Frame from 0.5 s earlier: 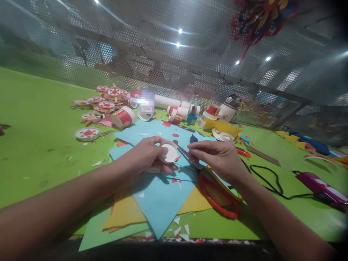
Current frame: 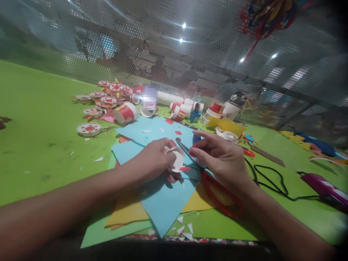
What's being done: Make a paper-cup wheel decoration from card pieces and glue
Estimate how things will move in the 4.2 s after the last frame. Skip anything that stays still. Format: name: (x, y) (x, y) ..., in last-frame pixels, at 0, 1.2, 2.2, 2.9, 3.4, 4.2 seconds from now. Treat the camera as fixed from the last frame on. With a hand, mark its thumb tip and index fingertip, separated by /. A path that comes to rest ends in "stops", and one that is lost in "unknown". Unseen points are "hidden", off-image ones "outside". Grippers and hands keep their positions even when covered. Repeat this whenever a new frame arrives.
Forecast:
small red card tab: (192, 154) (185, 154) stops
right hand: (194, 151)/(191, 136) (189, 155)/(186, 156) (188, 155)/(183, 154) (188, 158)/(185, 156) (187, 160)/(187, 164) (191, 157)/(187, 155)

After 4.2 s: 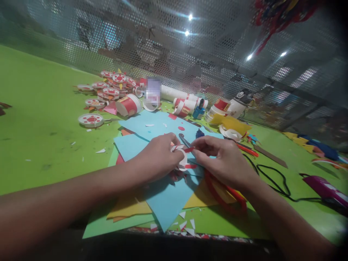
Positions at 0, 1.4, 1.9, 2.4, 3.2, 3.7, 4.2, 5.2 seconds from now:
white paper-cup disc with red tabs: (181, 159) (186, 164) (188, 168) (188, 162) (200, 164) (204, 161) (210, 164) (195, 157)
left hand: (188, 156)/(185, 150) (198, 160)/(198, 155) (198, 167)/(190, 167) (199, 149)/(196, 161) (207, 168)/(210, 167) (212, 162)/(210, 159) (217, 162)/(212, 159) (211, 153)/(199, 153)
right hand: (195, 153)/(191, 151) (205, 143)/(202, 142) (197, 163)/(192, 159) (198, 155)/(199, 162) (203, 149)/(203, 157) (211, 144)/(208, 150) (221, 141)/(212, 147) (206, 153)/(201, 153)

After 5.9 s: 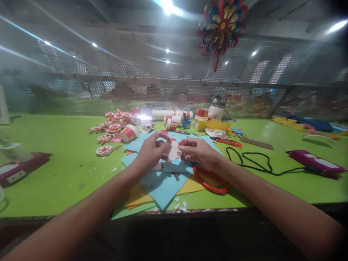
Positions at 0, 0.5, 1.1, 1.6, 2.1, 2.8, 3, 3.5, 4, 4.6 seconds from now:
white paper-cup disc with red tabs: (174, 150) (177, 165) (175, 160) (175, 164) (177, 162) (174, 162) (174, 166) (175, 156) (176, 157) (173, 154)
left hand: (174, 144)/(171, 142) (179, 157)/(175, 154) (181, 152)/(178, 153) (181, 154)/(177, 155) (181, 152)/(181, 154) (182, 153)/(178, 154) (183, 157)/(176, 155) (177, 147)/(175, 146) (174, 142)/(177, 146) (175, 146)/(176, 146)
right hand: (178, 149)/(180, 149) (176, 155)/(176, 156) (180, 150)/(180, 152) (177, 150)/(179, 156) (182, 149)/(183, 150) (180, 146)/(179, 150) (176, 155)/(176, 158) (179, 147)/(182, 149) (179, 149)/(181, 149) (178, 147)/(179, 149)

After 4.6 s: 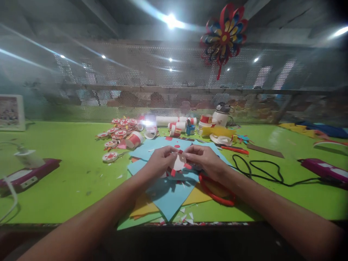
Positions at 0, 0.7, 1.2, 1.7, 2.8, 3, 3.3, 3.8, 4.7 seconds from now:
white paper-cup disc with red tabs: (178, 162) (182, 166) (182, 165) (183, 175) (184, 170) (182, 171) (182, 171) (183, 171) (176, 155)
left hand: (180, 153)/(181, 154) (186, 156)/(184, 159) (186, 156)/(183, 158) (186, 165)/(184, 164) (186, 162)/(185, 165) (185, 162)/(185, 167) (184, 162)/(185, 167) (185, 162)/(185, 165) (176, 157)/(175, 154)
right hand: (184, 156)/(184, 157) (185, 151)/(188, 158) (186, 150)/(185, 152) (182, 163)/(179, 161) (182, 157)/(183, 161) (183, 158)/(184, 163) (183, 155)/(187, 163) (184, 157)/(187, 158) (184, 152)/(184, 155)

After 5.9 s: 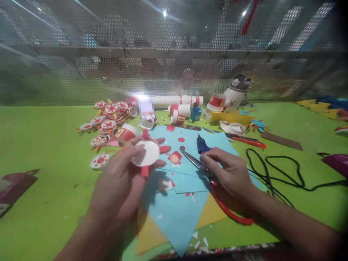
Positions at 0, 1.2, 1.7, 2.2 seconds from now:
white paper-cup disc with red tabs: (146, 153) (148, 153) (155, 148) (159, 154)
left hand: (145, 149)/(149, 140) (153, 149)/(150, 144) (159, 149)/(152, 143) (164, 153)/(163, 151)
right hand: (205, 159)/(203, 164) (203, 174)/(205, 177) (196, 175)/(193, 179) (266, 97)/(268, 121)

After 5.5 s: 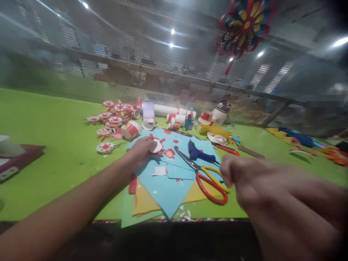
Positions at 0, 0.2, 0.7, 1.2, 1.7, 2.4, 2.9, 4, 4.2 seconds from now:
white paper-cup disc with red tabs: (157, 146) (155, 146) (157, 145) (158, 145) (156, 143) (164, 147) (178, 147) (177, 155) (174, 151)
left hand: (158, 145)/(159, 141) (157, 148)/(159, 141) (159, 148)/(160, 141) (158, 147)/(158, 143) (156, 141)/(157, 140) (165, 147)/(166, 144) (164, 136)/(167, 139) (175, 150)/(180, 149) (171, 148)/(175, 146)

